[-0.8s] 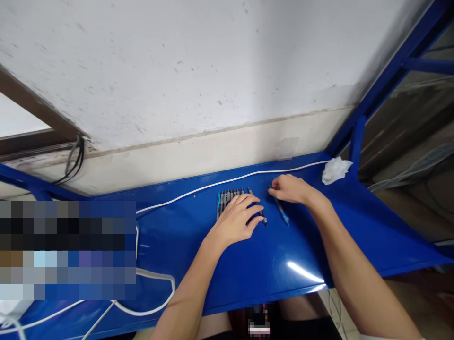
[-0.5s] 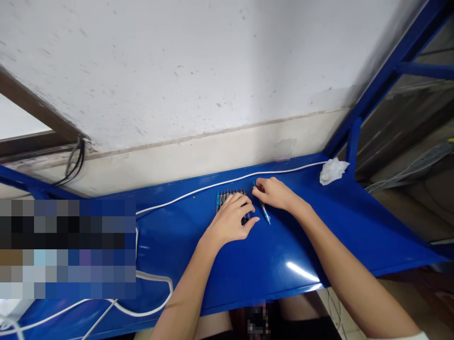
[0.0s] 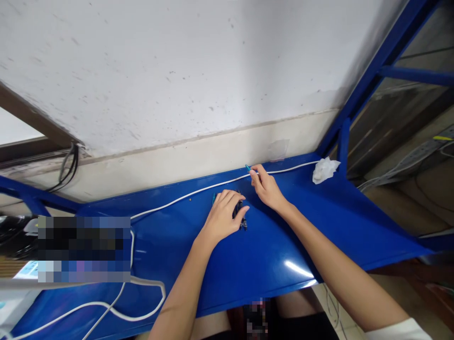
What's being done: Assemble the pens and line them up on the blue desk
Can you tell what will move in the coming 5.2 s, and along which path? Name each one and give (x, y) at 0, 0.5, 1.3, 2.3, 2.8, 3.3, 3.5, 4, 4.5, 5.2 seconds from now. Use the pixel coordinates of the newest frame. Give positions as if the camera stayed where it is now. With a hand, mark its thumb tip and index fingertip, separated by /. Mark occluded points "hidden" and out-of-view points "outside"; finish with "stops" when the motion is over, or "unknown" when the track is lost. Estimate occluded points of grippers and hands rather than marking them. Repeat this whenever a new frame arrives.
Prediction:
blue pen: (253, 175) (251, 176) (236, 192) (238, 193) (235, 193) (238, 182) (237, 181) (236, 181) (236, 182) (234, 189)
blue pen grip tip: (248, 168) (245, 170) (231, 190) (234, 192) (230, 191) (217, 185) (212, 186) (207, 185) (207, 185) (227, 189)
left hand: (246, 208)/(247, 202) (228, 191)/(230, 190) (229, 188)/(230, 185) (233, 191)/(232, 186) (228, 186)/(222, 194) (213, 181)/(213, 185) (208, 180)/(209, 183) (199, 180)/(202, 184) (202, 180)/(204, 184) (226, 186)/(225, 186)
right hand: (251, 172)/(249, 174) (247, 178)/(246, 176) (234, 195)/(229, 193) (235, 196)/(233, 197) (233, 195)/(233, 193) (239, 189)/(234, 187) (240, 187)/(235, 186) (240, 188)/(235, 186) (240, 188)/(235, 186) (235, 194)/(237, 194)

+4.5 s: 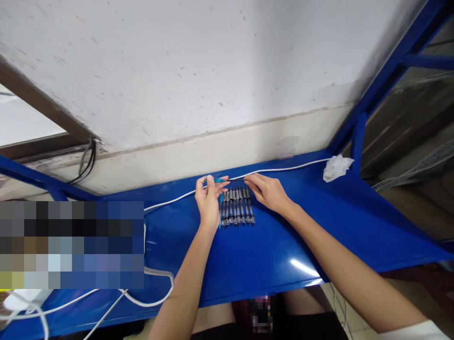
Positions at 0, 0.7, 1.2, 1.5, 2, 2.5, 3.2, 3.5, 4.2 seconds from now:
blue pen: (244, 178) (242, 185) (242, 185) (241, 185) (240, 186) (241, 186) (241, 187) (251, 176) (282, 177)
blue pen grip tip: (216, 180) (236, 185) (235, 185) (233, 184) (232, 184) (233, 184) (232, 185) (239, 181) (272, 189)
left hand: (212, 175)/(213, 179) (235, 181)/(234, 182) (236, 183)/(234, 182) (236, 183)/(235, 180) (234, 184)/(233, 180) (235, 184)/(233, 180) (234, 184)/(232, 179) (237, 186)/(235, 179) (215, 178)/(217, 180)
right hand: (248, 184)/(243, 182) (243, 190)/(245, 190) (245, 188)/(243, 190) (245, 188)/(242, 190) (244, 188)/(242, 191) (244, 188)/(244, 191) (242, 186)/(248, 196) (255, 171)/(255, 175) (295, 157)/(293, 176)

